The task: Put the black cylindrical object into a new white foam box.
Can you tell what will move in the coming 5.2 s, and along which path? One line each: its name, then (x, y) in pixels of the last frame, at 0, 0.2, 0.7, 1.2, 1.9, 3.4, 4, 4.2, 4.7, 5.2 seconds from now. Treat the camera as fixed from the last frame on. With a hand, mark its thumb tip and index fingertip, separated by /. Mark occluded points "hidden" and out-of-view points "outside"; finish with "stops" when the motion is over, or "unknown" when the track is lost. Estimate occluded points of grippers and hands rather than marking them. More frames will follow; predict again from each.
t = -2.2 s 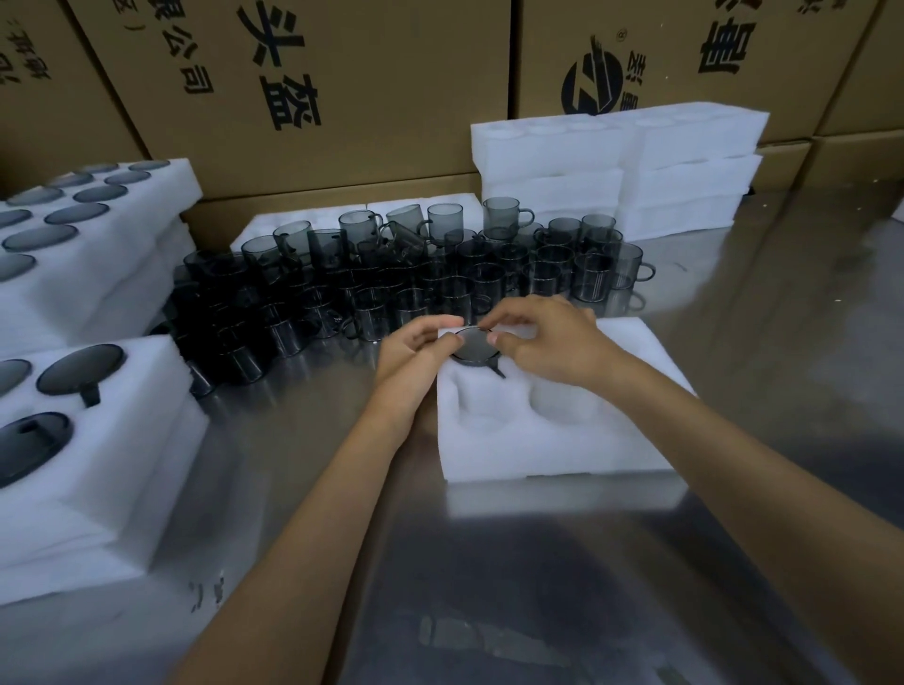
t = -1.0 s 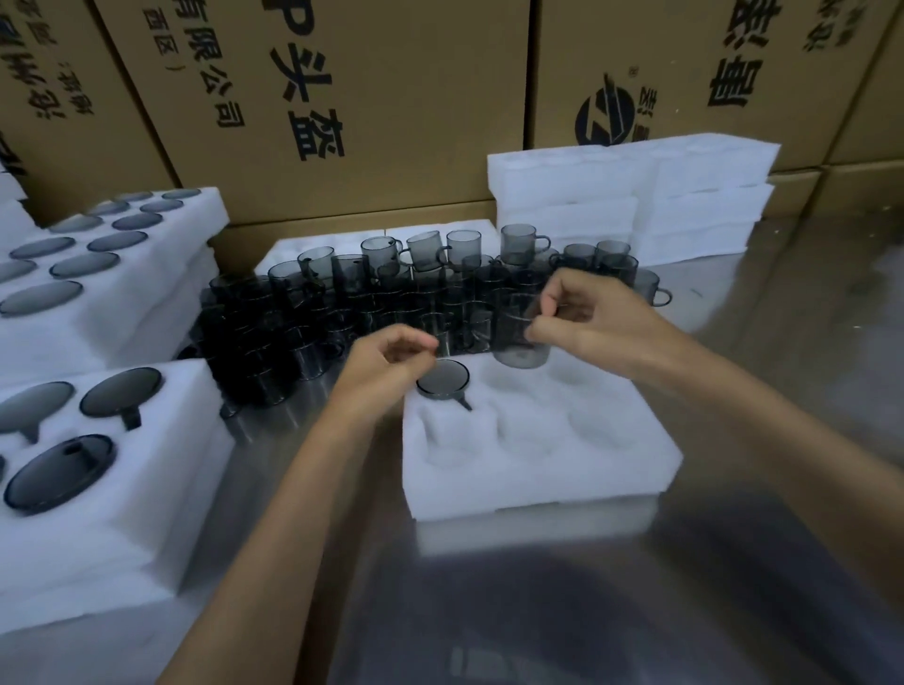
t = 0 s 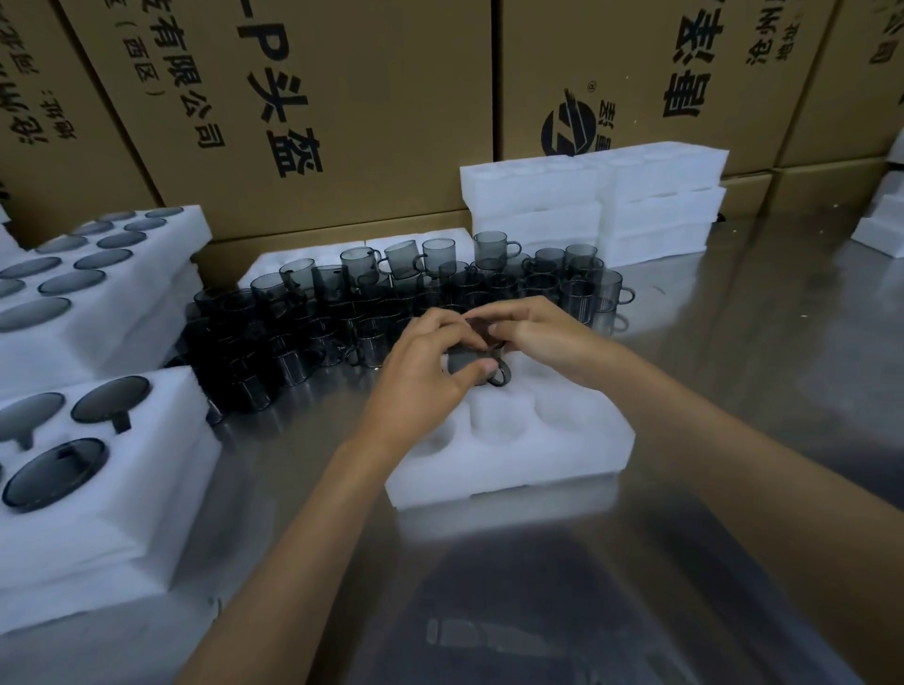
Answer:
smoky black glass mug: (477, 356) (482, 357) (477, 372) (488, 372) (475, 377) stops
smoky black glass mug: (490, 251) (490, 251) (490, 251) (490, 251) (492, 246) (539, 372) (531, 369) stops
smoky black glass mug: (439, 257) (439, 257) (439, 257) (439, 257) (439, 257) (439, 257) (439, 257) (439, 257) (448, 254) (530, 314)
left hand: (496, 363)/(488, 349) (486, 358)/(491, 345) (478, 374)/(479, 382) (497, 350)/(497, 358) (488, 340)/(484, 365) (484, 347)/(489, 354) (476, 350)/(460, 385) (475, 349)/(460, 383) (470, 347)/(457, 381) (469, 327)/(482, 335)
right hand: (496, 331)/(458, 322) (496, 328)/(460, 325) (490, 358)/(462, 343) (516, 288)/(494, 268) (488, 248)/(494, 242) (506, 388)/(487, 335) (486, 308)/(484, 278) (473, 270)/(463, 233) (449, 256)/(450, 254) (507, 338)/(513, 290)

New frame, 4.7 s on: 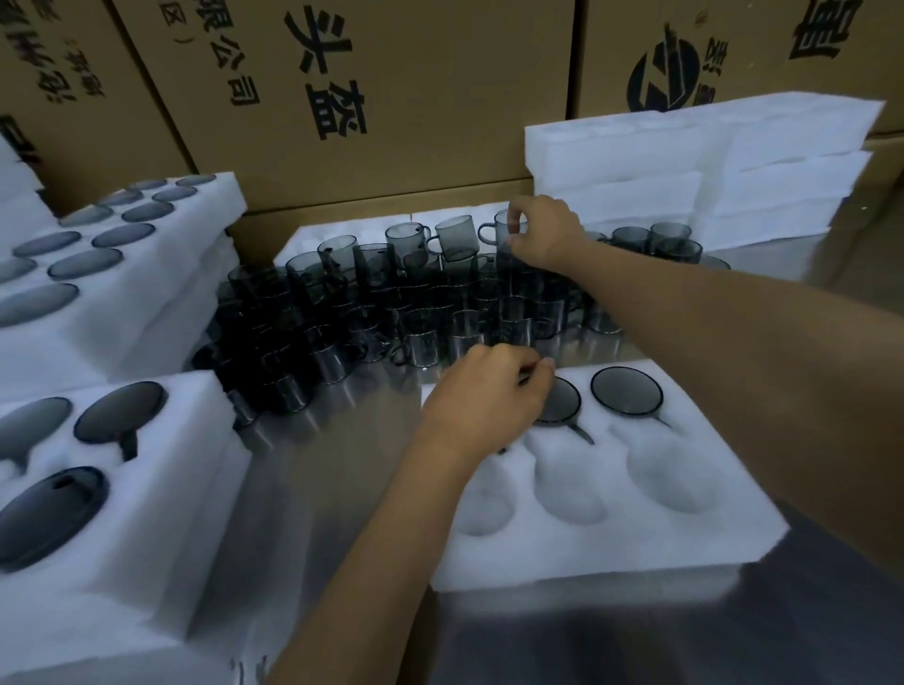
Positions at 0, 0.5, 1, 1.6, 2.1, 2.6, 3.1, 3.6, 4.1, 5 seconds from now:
smoky black glass mug: (513, 233) (657, 333) (691, 465) (683, 482) stops
smoky black glass mug: hidden hidden (635, 318) (635, 318) (631, 318) (614, 425) (587, 476) (578, 495) stops
smoky black glass mug: hidden hidden hidden hidden hidden (581, 338) (581, 338) (581, 338) (555, 320) (504, 421)
left hand: (547, 357)/(529, 399) (551, 335)/(565, 345) (643, 422)/(636, 422) (585, 396)/(598, 381) (575, 385)/(596, 380) (568, 359)/(560, 365) (552, 408)/(537, 432) (556, 464)/(545, 402) (495, 378)/(510, 370) (510, 472)/(524, 360)
right hand: (513, 235)/(514, 233) (618, 363)/(625, 293) (643, 506)/(631, 425) (671, 333)/(653, 300) (632, 323)/(634, 314) (585, 450)/(593, 357) (558, 496)/(556, 437) (560, 571)/(548, 419) (587, 326)/(554, 297) (499, 482)/(504, 404)

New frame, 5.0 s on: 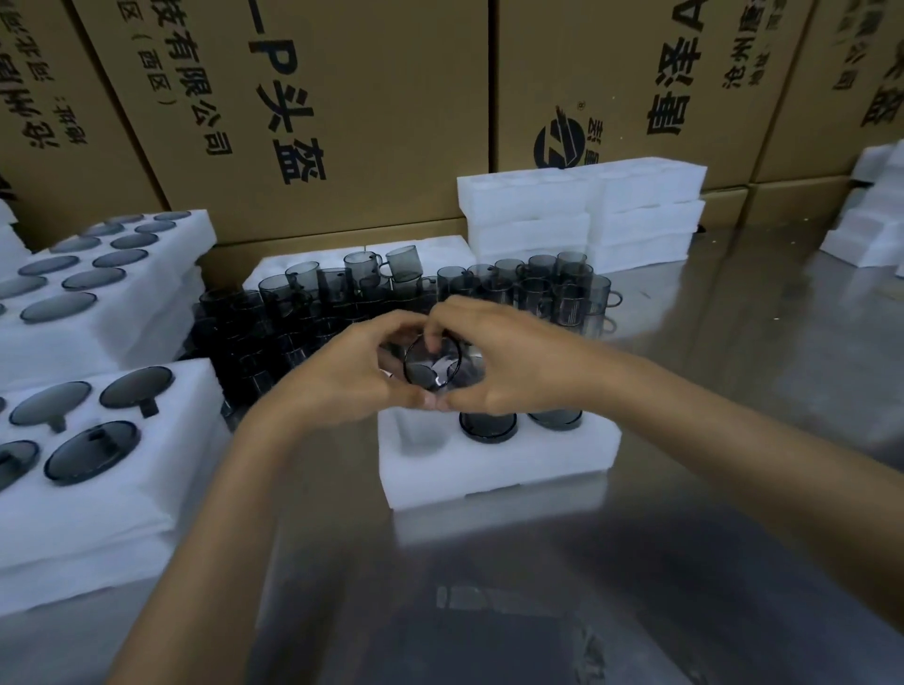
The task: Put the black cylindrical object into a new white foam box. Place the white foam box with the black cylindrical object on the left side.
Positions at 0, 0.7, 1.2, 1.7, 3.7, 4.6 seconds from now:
smoky black glass mug: (432, 363) (417, 426) (418, 427) (415, 436) hidden hidden
left hand: (439, 404)/(447, 331) (402, 416)/(407, 384) (399, 430)/(399, 400) (403, 440)/(389, 374) (372, 367)/(387, 366) (468, 335)/(477, 339)
right hand: (431, 406)/(433, 357) (436, 454)/(387, 381) (414, 474)/(385, 393) (402, 495)/(382, 401) (338, 290)/(340, 317) (537, 213)/(537, 182)

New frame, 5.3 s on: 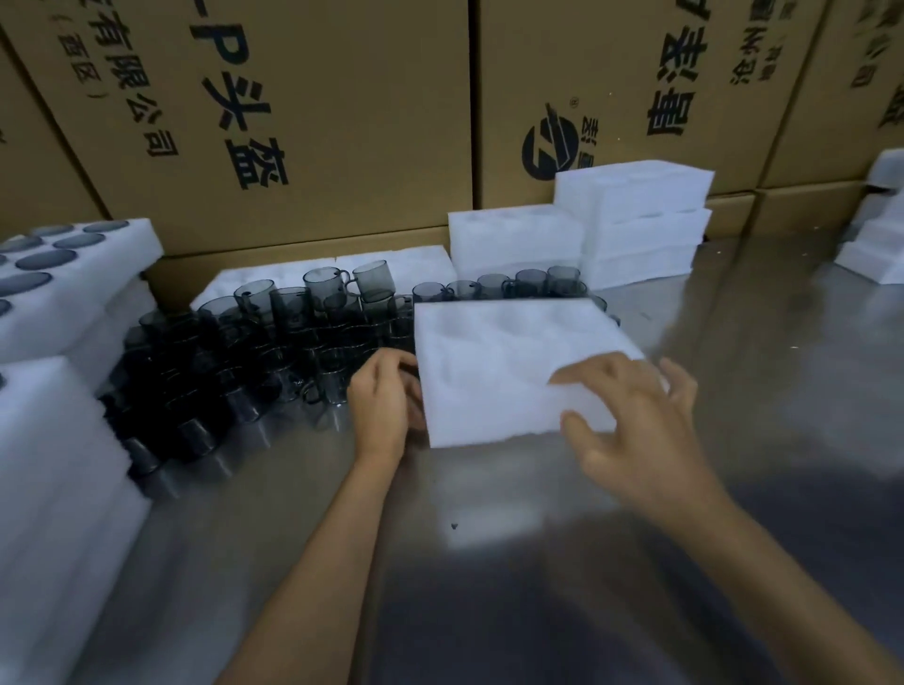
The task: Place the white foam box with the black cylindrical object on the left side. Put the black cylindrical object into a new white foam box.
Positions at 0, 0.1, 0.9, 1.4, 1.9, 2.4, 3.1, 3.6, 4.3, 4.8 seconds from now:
white foam tray: (525, 370) (528, 410) (513, 457) (501, 516) stops
smoky black glass mug: hidden hidden (369, 367) (387, 429) (397, 437) (396, 441) (400, 456) stops
smoky black glass mug: hidden hidden hidden (422, 366) (422, 366) (421, 364) (458, 400) (475, 408) (475, 418) (469, 425)
left hand: (397, 362)/(421, 367) (376, 362)/(405, 370) (380, 378)/(384, 371) (379, 444)/(405, 369) (411, 433)/(422, 387) (408, 450)/(420, 401) (447, 386)/(454, 346) (460, 407)/(465, 374) (460, 424)/(464, 394) (329, 387)/(333, 378)
right hand: (567, 419)/(544, 388) (564, 455)/(544, 430) (610, 438)/(603, 410) (563, 406)/(569, 362) (418, 438)/(415, 427) (435, 369)/(424, 346) (468, 415)/(467, 405) (479, 418)/(471, 367) (495, 413)/(480, 382) (490, 429)/(469, 410)

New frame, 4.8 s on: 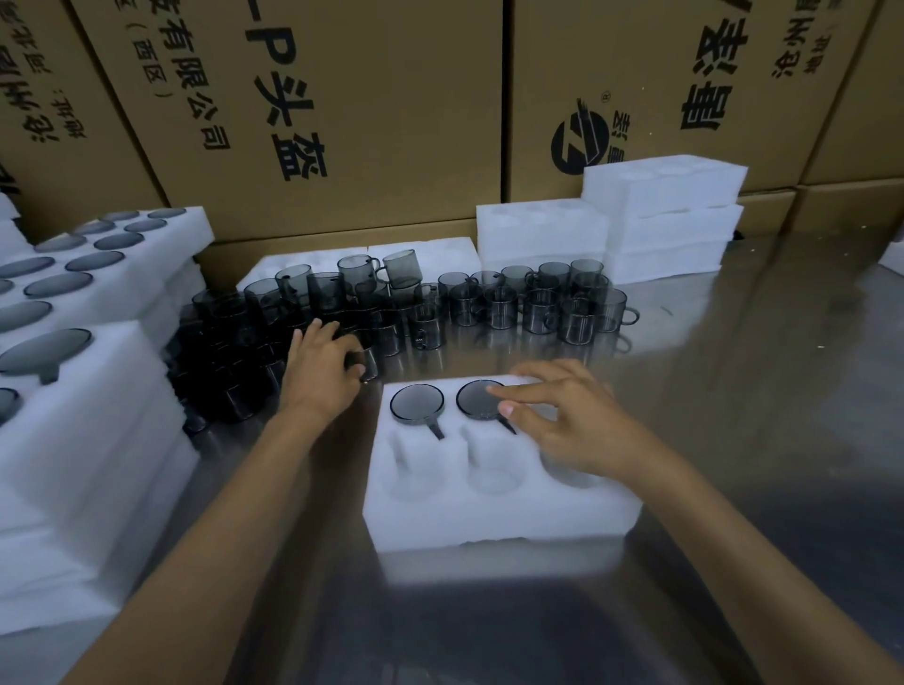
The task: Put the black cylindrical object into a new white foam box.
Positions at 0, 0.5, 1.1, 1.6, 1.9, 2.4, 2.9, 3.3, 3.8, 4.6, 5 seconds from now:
smoky black glass mug: (359, 359) (463, 303) (544, 380) (539, 396) stops
smoky black glass mug: hidden hidden hidden (441, 332) (441, 332) (432, 329) (566, 350) (573, 429) (568, 448) (562, 457) (562, 457)
left hand: (357, 363)/(361, 356) (486, 318)/(440, 255) (560, 374)/(530, 343) (529, 373)/(521, 370) (519, 372)/(518, 372) (415, 332)/(421, 323) (522, 359)/(549, 360) (538, 380)/(552, 358) (538, 412)/(553, 395) (448, 342)/(450, 320) (390, 342)/(395, 341)
right hand: (501, 404)/(483, 387) (507, 362)/(510, 297) (554, 400)/(550, 373) (556, 396)/(540, 364) (566, 384)/(555, 362) (593, 364)/(582, 367) (583, 366)/(589, 317) (541, 435)/(565, 383) (544, 441)/(579, 416) (634, 390)/(620, 391) (617, 376)/(602, 400)

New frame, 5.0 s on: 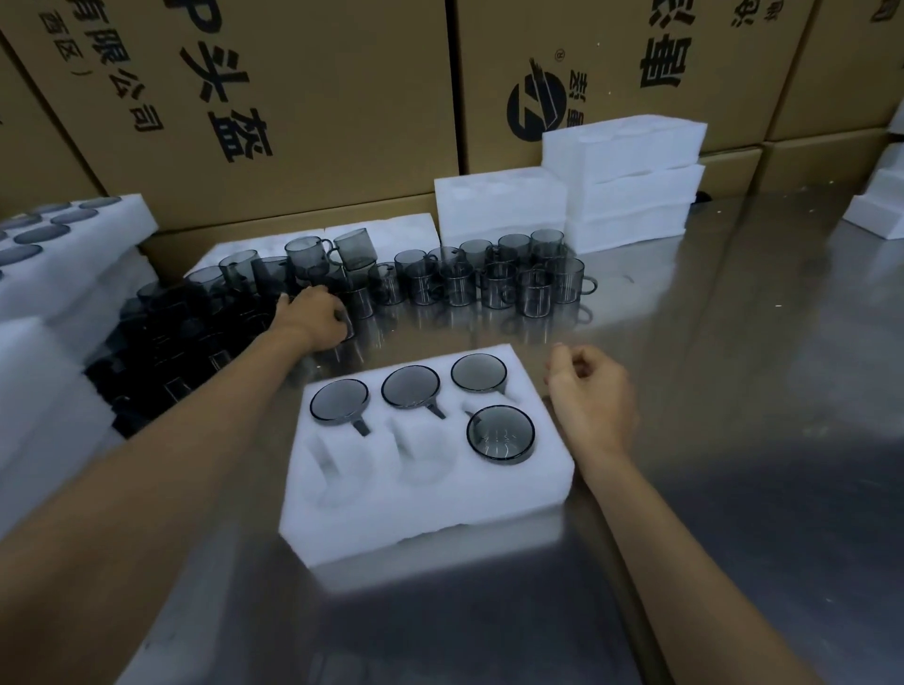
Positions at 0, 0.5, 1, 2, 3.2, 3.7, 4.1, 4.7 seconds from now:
smoky black glass mug: (336, 323) (388, 318) (414, 440) (415, 451) (408, 454) (408, 454) hidden hidden
smoky black glass mug: hidden hidden hidden (228, 357) (246, 348) (298, 431) (308, 461) (307, 474)
left hand: (342, 326)/(349, 325) (385, 344)/(395, 313) (398, 467)/(436, 376) (421, 475)/(450, 429) (251, 346)/(233, 349) (330, 372)/(296, 399) (322, 379)/(291, 435) (318, 411)/(291, 475)
right hand: (563, 346)/(552, 372) (560, 346)/(550, 348) (431, 412)/(428, 377) (443, 448)/(446, 451) (525, 380)/(517, 380) (306, 472)/(331, 369) (309, 502)/(321, 401) (307, 495)/(327, 396)

